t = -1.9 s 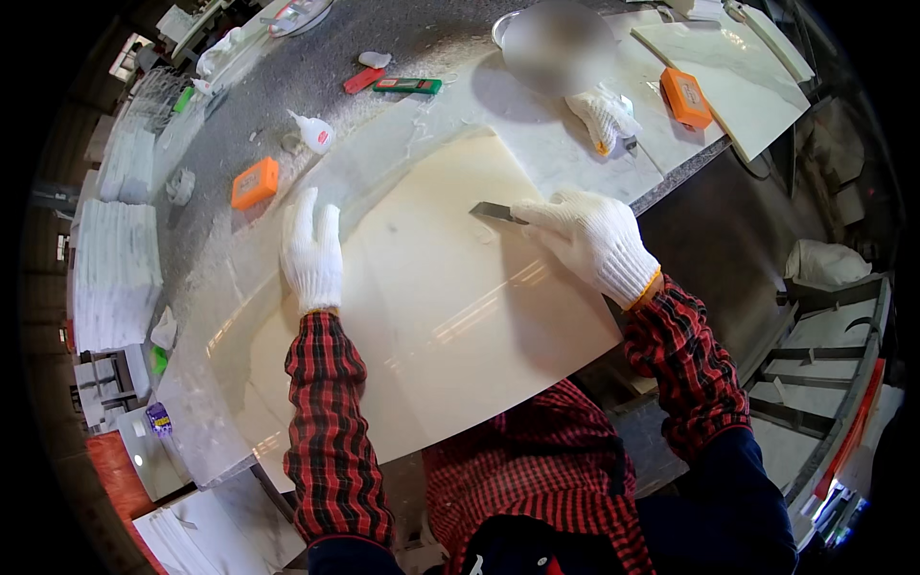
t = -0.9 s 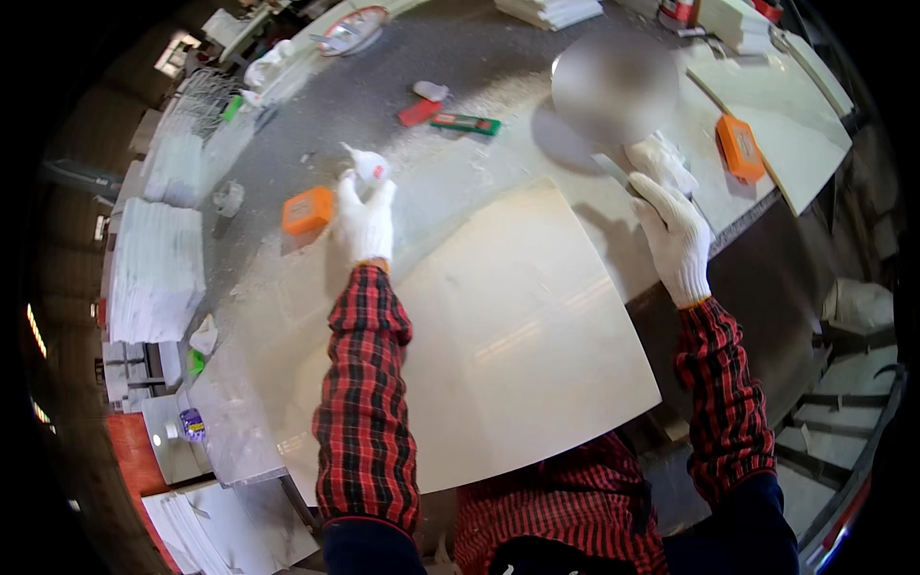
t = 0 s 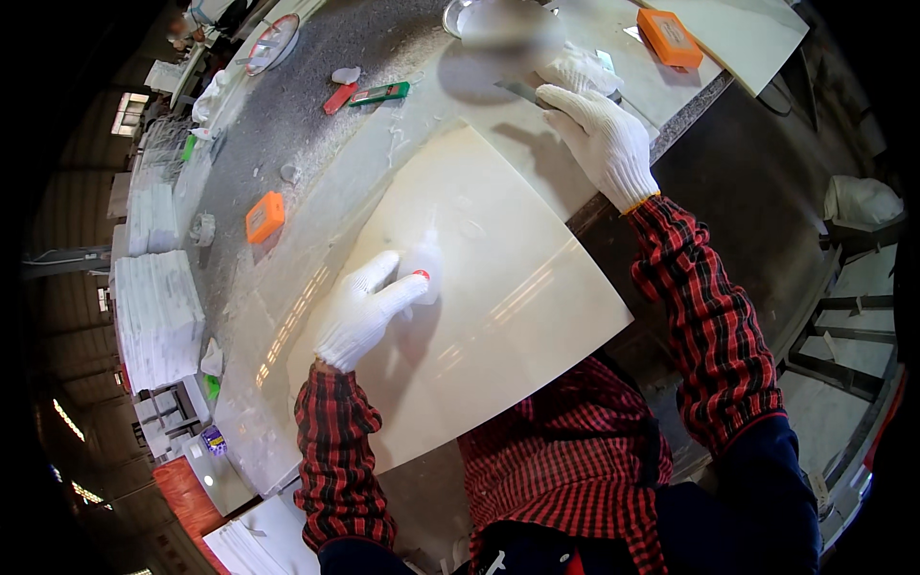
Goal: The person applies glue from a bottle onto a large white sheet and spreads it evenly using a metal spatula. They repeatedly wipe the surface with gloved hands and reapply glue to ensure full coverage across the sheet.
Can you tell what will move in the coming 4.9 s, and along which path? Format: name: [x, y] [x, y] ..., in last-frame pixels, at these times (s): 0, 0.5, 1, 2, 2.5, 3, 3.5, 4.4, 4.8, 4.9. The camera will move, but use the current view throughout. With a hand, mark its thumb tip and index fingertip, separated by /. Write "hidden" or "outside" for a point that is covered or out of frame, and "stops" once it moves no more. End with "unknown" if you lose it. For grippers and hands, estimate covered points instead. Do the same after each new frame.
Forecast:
white glue bottle with red label: [423, 270] [438, 261] [438, 259] [448, 284] [446, 282] [443, 281] [392, 244] [309, 152] [300, 152] [300, 152]
thin metal scraper blade: [525, 93] [525, 94] [525, 94] [527, 93] [524, 92] [525, 91] [532, 93] [543, 96] [509, 99] [483, 104]
left hand: [418, 275]/[417, 282] [431, 268]/[432, 277] [430, 265]/[427, 281] [439, 293]/[439, 299] [438, 292]/[437, 300] [434, 289]/[431, 301] [388, 257]/[389, 242] [321, 154]/[299, 158] [356, 187]/[330, 160] [380, 188]/[350, 156]
right hand: [553, 117]/[548, 94] [551, 118]/[545, 94] [548, 119]/[545, 96] [549, 118]/[545, 95] [548, 119]/[545, 96] [549, 117]/[546, 95] [551, 117]/[547, 96] [565, 119]/[560, 95] [541, 111]/[532, 98] [522, 102]/[514, 92]

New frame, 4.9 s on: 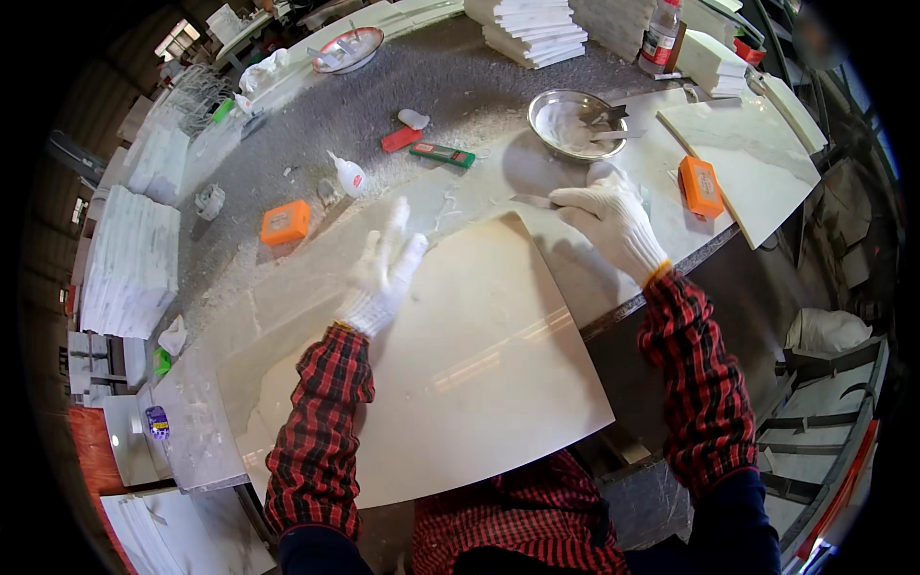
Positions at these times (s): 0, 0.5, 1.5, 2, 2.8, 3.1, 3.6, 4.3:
thin metal scraper blade: [538, 203] [496, 211] [518, 261] [524, 216] [484, 199] [537, 197] [613, 242] [609, 247]
left hand: [420, 244]/[400, 202] [482, 262]/[450, 193] [408, 256]/[401, 219] [409, 248]/[406, 219] [417, 236]/[412, 210] [435, 245]/[433, 218] [495, 301]/[493, 243] [509, 361]/[525, 308]
right hand: [572, 213]/[566, 202] [523, 205]/[513, 200] [552, 261]/[533, 245] [557, 227]/[547, 235] [507, 222]/[485, 236] [556, 214]/[537, 217] [631, 262]/[616, 263] [625, 269]/[610, 267]

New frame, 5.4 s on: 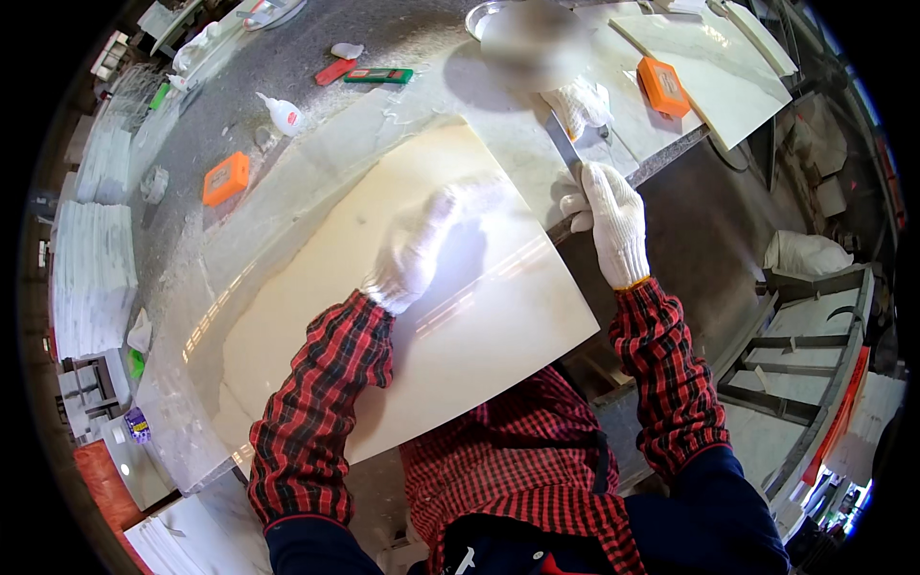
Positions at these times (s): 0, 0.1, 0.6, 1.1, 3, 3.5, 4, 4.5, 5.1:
thin metal scraper blade: [563, 144] [564, 146] [475, 197] [373, 209] [656, 246] [664, 235] [674, 240] stops
left hand: [440, 184]/[484, 178] [400, 165]/[453, 153] [344, 252]/[380, 193] [277, 344]/[295, 283] [451, 209]/[427, 155] [382, 196]/[396, 170] [306, 193]/[341, 202] [289, 202]/[342, 194] [355, 222]/[396, 226]
right hand: [588, 168]/[570, 170] [589, 167]/[570, 170] [515, 222]/[478, 235] [409, 232]/[385, 252] [647, 275]/[622, 266] [658, 265]/[635, 256] [666, 268]/[644, 259] stops

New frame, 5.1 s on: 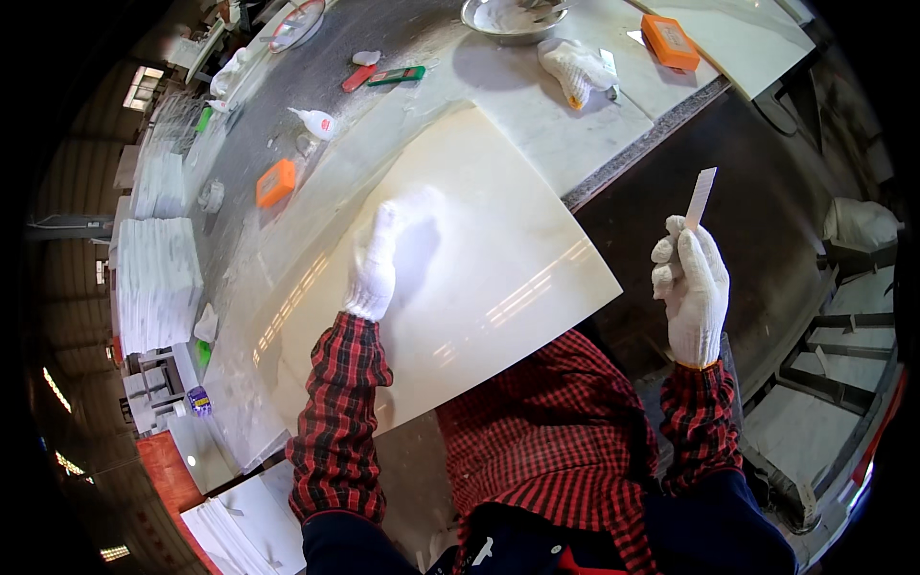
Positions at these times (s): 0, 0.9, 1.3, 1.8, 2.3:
thin metal scraper blade: [700, 200] [701, 201] [728, 209] [724, 202] [723, 216]
left hand: [377, 206]/[422, 208] [580, 310]/[559, 244] [348, 401]/[322, 389] [458, 257]/[425, 216] [289, 347]/[269, 338]
right hand: [692, 231]/[670, 223] [690, 234]/[669, 224] [715, 238]/[694, 224] [706, 236]/[684, 220] [709, 247]/[687, 230]

